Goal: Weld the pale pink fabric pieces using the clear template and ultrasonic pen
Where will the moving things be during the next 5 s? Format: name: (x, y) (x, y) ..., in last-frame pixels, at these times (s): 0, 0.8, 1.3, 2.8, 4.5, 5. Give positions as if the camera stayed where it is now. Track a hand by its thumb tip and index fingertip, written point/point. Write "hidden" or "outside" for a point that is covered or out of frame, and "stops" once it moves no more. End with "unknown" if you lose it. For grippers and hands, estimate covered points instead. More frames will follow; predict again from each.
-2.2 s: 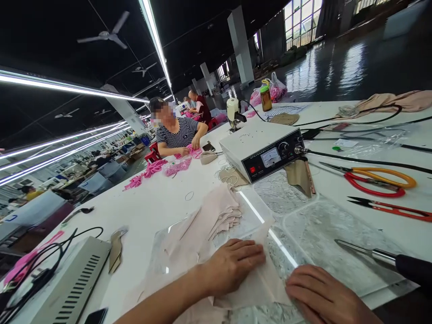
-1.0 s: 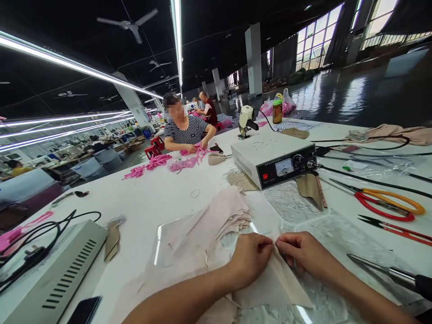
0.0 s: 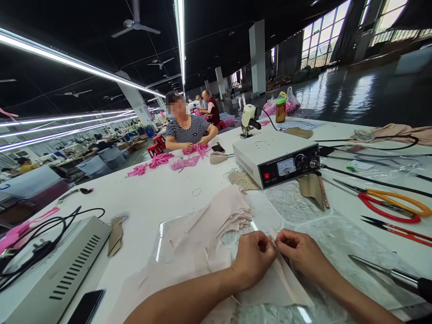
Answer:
black ultrasonic welding pen: (415, 284) (415, 284) (415, 284) (415, 284) hidden (364, 255)
pale pink fabric piece: (269, 284) (272, 284) (270, 282) (273, 292) stops
left hand: (268, 245)/(271, 250) (269, 244)/(272, 247) (266, 245)/(270, 247) (280, 279)/(289, 264) stops
right hand: (277, 243)/(282, 252) (274, 242)/(284, 254) (278, 245)/(286, 252) (287, 233)/(278, 230) unknown

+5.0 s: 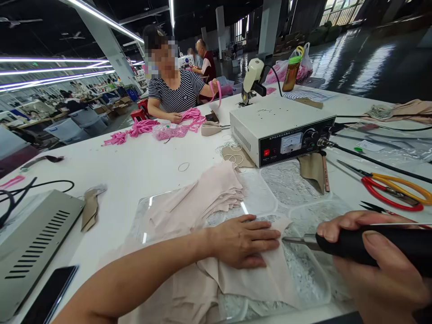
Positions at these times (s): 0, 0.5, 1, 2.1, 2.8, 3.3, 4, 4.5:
black ultrasonic welding pen: (361, 244) (356, 242) (367, 248) (394, 252) hidden hidden hidden hidden
pale pink fabric piece: (257, 277) (256, 278) (253, 278) (252, 270) (253, 249) (219, 233) (175, 266) (175, 266)
pale pink fabric piece: (199, 198) (199, 198) (199, 198) (199, 198) (199, 198) (199, 198) (199, 198) (211, 192)
left hand: (266, 267)/(279, 246) (266, 266)/(278, 245) (267, 266)/(279, 251) (267, 266)/(278, 244) (255, 244)/(254, 244) (169, 260)/(174, 250) (143, 253)/(153, 247) (195, 191)/(197, 190)
right hand: (356, 233)/(364, 224) (348, 229)/(353, 226) (354, 230)/(356, 227) (416, 240)/(408, 222) (281, 255)/(270, 226) unknown

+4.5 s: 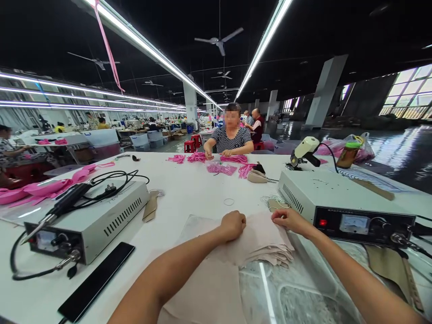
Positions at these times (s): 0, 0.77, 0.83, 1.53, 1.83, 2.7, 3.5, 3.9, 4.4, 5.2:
pale pink fabric piece: (257, 234) (255, 234) (257, 235) (255, 233) (241, 232) (202, 301) (203, 304) (203, 304) hidden hidden
pale pink fabric piece: hidden hidden hidden hidden hidden (245, 238) (254, 238) (253, 236) (205, 317) (201, 315)
left hand: (245, 225)/(245, 225) (250, 219)/(250, 218) (252, 220)/(252, 219) (248, 216)/(250, 215) (220, 207)/(225, 209) (154, 301)/(166, 304) (243, 225)/(244, 225) (243, 233)/(245, 232) (236, 311)/(236, 295) (233, 296)/(230, 296)
right hand: (270, 218)/(271, 218) (267, 211)/(268, 212) (268, 210)/(269, 213) (278, 209)/(275, 212) (269, 223)/(277, 226) outside (273, 222)/(271, 223) (274, 229)/(274, 229) outside outside

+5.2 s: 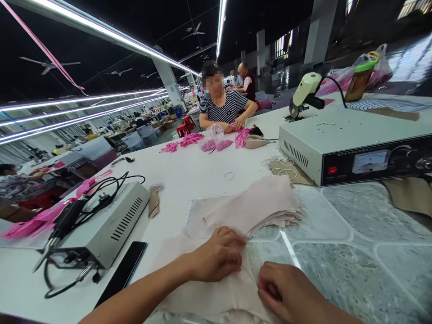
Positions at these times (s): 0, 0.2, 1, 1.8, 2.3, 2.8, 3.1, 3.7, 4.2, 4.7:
pale pink fabric piece: (216, 290) (214, 282) (210, 271) hidden hidden hidden hidden hidden hidden hidden
pale pink fabric piece: (251, 205) (251, 205) (254, 207) (295, 281) (332, 312) (324, 310) (324, 311) (329, 306) stops
left hand: (241, 270)/(238, 270) (239, 245)/(241, 246) (240, 193)/(244, 193) (268, 237)/(267, 242) (354, 299)/(358, 300) (382, 300)/(372, 300) (378, 299)/(372, 300) (369, 285)/(368, 292) (363, 281)/(362, 288) (367, 283)/(362, 286)
right hand: (265, 291)/(266, 299) (268, 233)/(268, 240) (286, 183)/(290, 184) (378, 272)/(375, 271) outside/(404, 275) outside (409, 318)/outside (392, 304)/(386, 309) (368, 286)/(378, 300) (373, 292)/(384, 305)

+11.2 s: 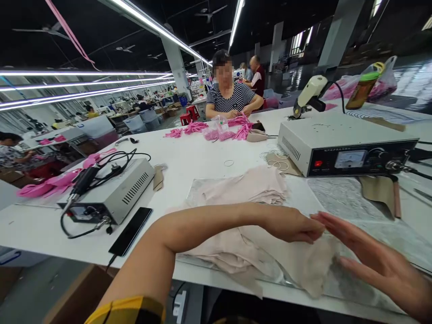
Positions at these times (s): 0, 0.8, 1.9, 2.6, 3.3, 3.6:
pale pink fabric piece: (297, 254) (204, 232) (208, 236) (208, 236) hidden hidden
pale pink fabric piece: (246, 187) (246, 187) (255, 185) (280, 200) (255, 231) (255, 231)
left hand: (309, 241)/(305, 242) (180, 240)/(183, 235) (241, 185)/(242, 184) (241, 185)/(243, 190) (241, 205)/(232, 213) (241, 204)/(230, 213)

